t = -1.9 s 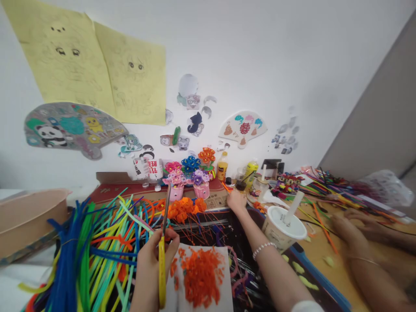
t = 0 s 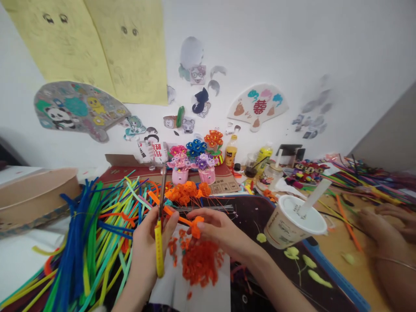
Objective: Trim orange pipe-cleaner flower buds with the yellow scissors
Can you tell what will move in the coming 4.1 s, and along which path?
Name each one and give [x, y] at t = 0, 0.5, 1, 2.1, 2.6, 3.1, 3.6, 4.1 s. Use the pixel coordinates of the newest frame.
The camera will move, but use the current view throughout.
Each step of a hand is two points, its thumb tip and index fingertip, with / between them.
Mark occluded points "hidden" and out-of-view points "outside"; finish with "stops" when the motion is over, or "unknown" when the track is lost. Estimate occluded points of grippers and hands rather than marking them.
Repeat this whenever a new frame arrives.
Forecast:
yellow and red handled scissors: [159, 220] [175, 226] [177, 229] [173, 222] [184, 230] [186, 230] [187, 231] [189, 232]
orange pipe-cleaner flower bud with stem: [181, 219] [188, 218] [187, 218] [198, 212] [209, 200] [208, 202] [210, 201] [214, 203]
left hand: [181, 214]/[174, 216] [196, 222]/[189, 222] [196, 221]/[188, 228] [184, 222]/[180, 223] [184, 230]/[182, 227] [186, 234]/[185, 238] [188, 232]/[186, 241] [189, 234]/[188, 244]
right hand: [197, 226]/[189, 217] [200, 214]/[185, 218] [197, 217]/[186, 221] [200, 222]/[195, 216] [213, 205]/[201, 203] [211, 207]/[199, 202] [212, 204]/[206, 200] [213, 204]/[210, 207]

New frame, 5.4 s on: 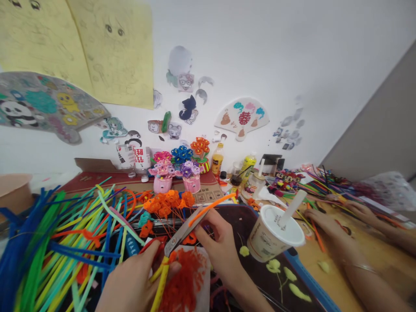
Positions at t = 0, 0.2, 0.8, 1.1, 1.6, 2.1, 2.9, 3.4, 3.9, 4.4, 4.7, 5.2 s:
yellow and red handled scissors: [167, 253] [166, 255] [165, 254] [165, 253] [165, 255] [163, 261] [165, 262] [163, 262] [167, 268] stops
orange pipe-cleaner flower bud with stem: [194, 221] [194, 222] [196, 223] [199, 223] [194, 224] [194, 229] [194, 231] [194, 235] [192, 239] stops
left hand: [165, 260]/[163, 260] [164, 260]/[162, 262] [165, 262]/[162, 259] [169, 261]/[165, 259] [164, 266]/[161, 261] [159, 276]/[165, 265] [166, 277]/[168, 275] [164, 278]/[167, 269] [170, 283]/[171, 281] [169, 286]/[170, 284] [167, 286]/[167, 276] [163, 286]/[165, 279]
right hand: [193, 224]/[191, 229] [194, 223]/[193, 231] [199, 224]/[200, 230] [199, 225]/[200, 232] [195, 227]/[199, 239] [199, 228]/[198, 236] [196, 235]/[196, 244] [199, 231]/[198, 235] [195, 235]/[194, 246] [195, 236]/[195, 248] [194, 237]/[191, 247] [193, 238]/[191, 250]

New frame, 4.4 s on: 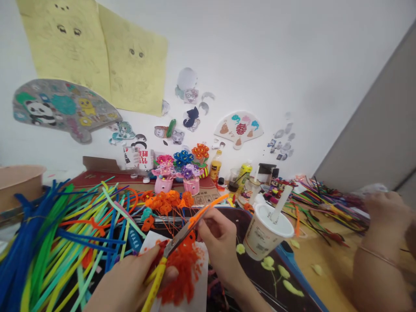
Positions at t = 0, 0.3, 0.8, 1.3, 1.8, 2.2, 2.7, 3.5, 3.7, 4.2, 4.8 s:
orange pipe-cleaner flower bud with stem: [194, 224] [194, 222] [193, 223] [191, 223] [192, 224] [191, 223] [190, 225] [190, 228] stops
right hand: [197, 220]/[197, 230] [196, 220]/[193, 229] [195, 222]/[193, 233] [197, 219]/[197, 222] [196, 218]/[196, 226] [194, 221]/[194, 229] [190, 227]/[188, 234] [198, 218]/[198, 228] [194, 223]/[192, 231] [189, 227]/[189, 236] [200, 218]/[200, 225]

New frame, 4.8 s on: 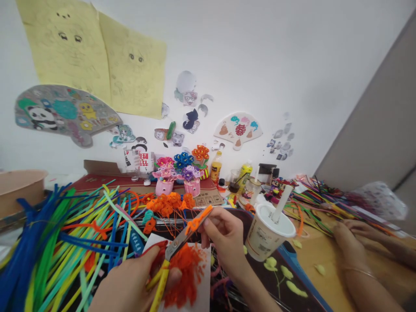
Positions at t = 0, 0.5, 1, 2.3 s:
left hand: [169, 268]/[166, 272] [171, 270]/[170, 273] [171, 270]/[171, 275] [171, 266]/[159, 288]

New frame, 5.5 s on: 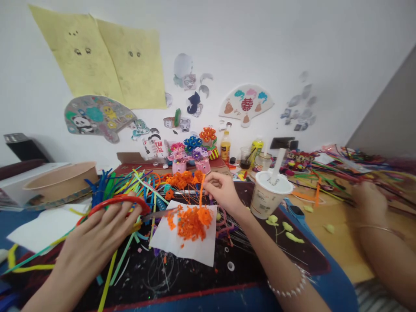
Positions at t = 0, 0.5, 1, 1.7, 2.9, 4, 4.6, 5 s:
yellow and red handled scissors: hidden hidden [141, 218] [183, 191] [163, 189] [168, 194] [159, 203] [161, 201]
orange pipe-cleaner flower bud with stem: [202, 203] [203, 203] [205, 201] [199, 197] [184, 200] [180, 194] [180, 196] [182, 198]
right hand: [204, 185]/[205, 188] [205, 183]/[207, 185] [207, 180]/[210, 184] [202, 180]/[206, 184] [184, 194]/[184, 205] [175, 203]/[174, 199] [178, 198]/[181, 196] [184, 193]/[185, 196]

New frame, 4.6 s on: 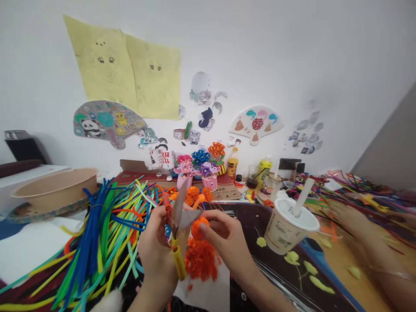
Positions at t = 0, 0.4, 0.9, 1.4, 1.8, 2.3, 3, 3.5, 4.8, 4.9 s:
yellow and red handled scissors: [174, 232] [176, 229] [168, 231] [166, 227] [177, 229] [167, 220] [163, 208] [179, 216] [166, 219] [167, 219]
orange pipe-cleaner flower bud with stem: [198, 224] [199, 227] [195, 225] [191, 227] [194, 236] [189, 225] [188, 220] [200, 221] [201, 225] [202, 227]
left hand: [191, 218]/[181, 216] [192, 220]/[181, 218] [185, 212]/[178, 214] [183, 214]/[173, 220] [186, 226]/[180, 224] [181, 215]/[172, 212] [184, 206]/[176, 207] [201, 214]/[188, 211] [195, 212]/[187, 221] [196, 213]/[188, 223]
right hand: [197, 227]/[196, 222] [203, 220]/[202, 223] [208, 215]/[208, 222] [205, 222]/[200, 223] [201, 230]/[202, 234] [204, 225]/[208, 231] [203, 228]/[199, 214] [195, 232]/[193, 231] [200, 247]/[210, 228] [200, 249]/[209, 231]

